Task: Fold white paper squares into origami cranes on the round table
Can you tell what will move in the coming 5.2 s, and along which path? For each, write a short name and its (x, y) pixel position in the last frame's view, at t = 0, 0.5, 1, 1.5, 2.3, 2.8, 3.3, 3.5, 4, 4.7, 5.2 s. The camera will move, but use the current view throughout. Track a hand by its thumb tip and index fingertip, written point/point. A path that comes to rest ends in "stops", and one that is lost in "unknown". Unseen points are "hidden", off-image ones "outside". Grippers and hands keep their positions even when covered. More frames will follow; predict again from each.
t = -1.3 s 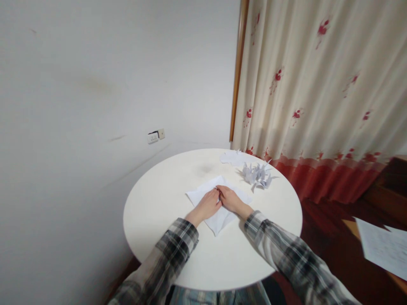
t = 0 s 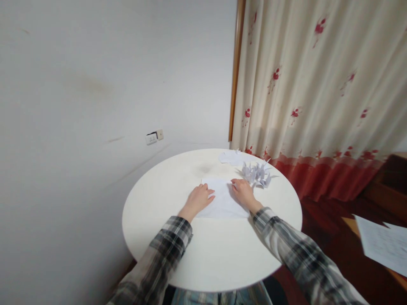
creased white paper square: (220, 198) (215, 202) (217, 204) (199, 191) (177, 183) (173, 182) (165, 182) stops
left hand: (214, 196)/(213, 193) (217, 199)/(219, 190) (212, 196)/(207, 186) (196, 190)/(194, 186) (195, 189)/(190, 188) (196, 190)/(187, 185) (188, 188)/(179, 184) (188, 188)/(180, 185) (188, 188)/(182, 183) (189, 189)/(187, 184) (189, 189)/(187, 184)
right hand: (234, 187)/(231, 183) (217, 197)/(216, 188) (225, 195)/(226, 186) (237, 182)/(233, 182) (235, 183)/(232, 185) (235, 184)/(232, 187) (244, 184)/(241, 178) (249, 181)/(247, 172) (242, 183)/(245, 176) (240, 185)/(241, 176) (244, 183)/(246, 174)

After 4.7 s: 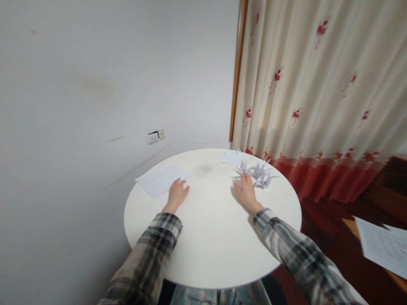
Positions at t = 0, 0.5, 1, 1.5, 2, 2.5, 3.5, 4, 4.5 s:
white origami crane: hidden (246, 178) (241, 177) (235, 179) (224, 179) (213, 178) stops
left hand: (187, 186)/(185, 181) (186, 187)/(185, 182) (186, 187)/(185, 182) (187, 187)/(185, 182) (190, 185)/(195, 176) (207, 177)/(210, 178) (212, 180)/(212, 178) (213, 184)/(213, 177) (213, 183)/(212, 178)
right hand: (238, 183)/(239, 174) (242, 181)/(244, 173) (240, 183)/(243, 175) (236, 185)/(237, 177) (231, 182)/(228, 175) (221, 178)/(218, 175) (220, 177)/(218, 179) stops

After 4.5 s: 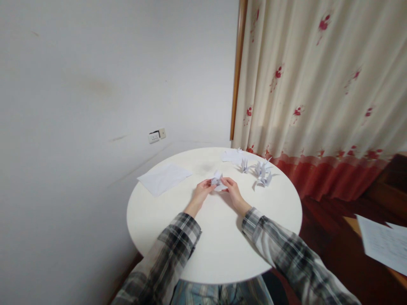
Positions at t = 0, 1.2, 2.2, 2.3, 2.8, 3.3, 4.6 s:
white origami crane: (218, 181) (221, 183) (221, 184) (220, 184) (216, 189) (216, 189) (220, 186)
left hand: (218, 185)/(216, 180) (219, 184)/(218, 182) (220, 185)/(220, 189) (219, 185)/(218, 189) (208, 178)/(209, 178) (207, 180)/(208, 178) (218, 186)/(218, 186)
right hand: (222, 180)/(220, 182) (224, 180)/(225, 181) (220, 182)/(221, 182) (219, 182)/(220, 182) (213, 191)/(214, 190) (213, 194)/(214, 193) (220, 182)/(217, 186)

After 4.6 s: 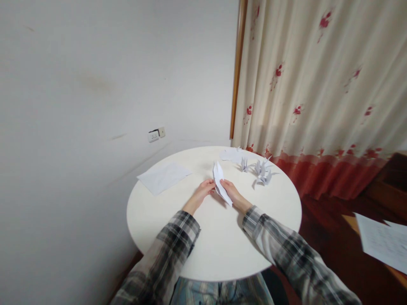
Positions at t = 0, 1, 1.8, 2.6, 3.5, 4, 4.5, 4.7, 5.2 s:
white origami crane: (220, 184) (218, 188) (218, 184) (223, 176) (220, 179) (218, 180) stops
left hand: (218, 184)/(218, 184) (217, 187)/(214, 188) (217, 183)/(214, 177) (218, 183)/(213, 180) (212, 179)/(214, 180) (217, 184)/(216, 176) (215, 182)/(215, 177) (214, 182)/(215, 177) (211, 180)/(213, 176)
right hand: (219, 181)/(217, 185) (220, 181)/(222, 178) (222, 181)/(223, 180) (229, 176)/(229, 173) unknown

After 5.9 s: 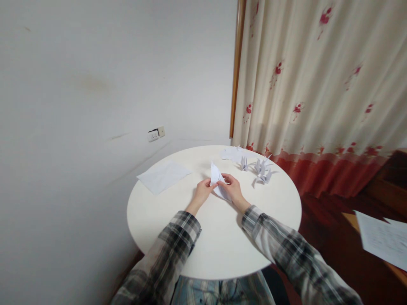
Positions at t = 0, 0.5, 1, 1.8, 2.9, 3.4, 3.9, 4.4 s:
left hand: (219, 183)/(217, 183) (217, 183)/(216, 181) (211, 180)/(209, 178) (210, 186)/(216, 177) (216, 182)/(213, 176) (207, 175)/(212, 178) (215, 180)/(217, 181) (216, 181)/(213, 182)

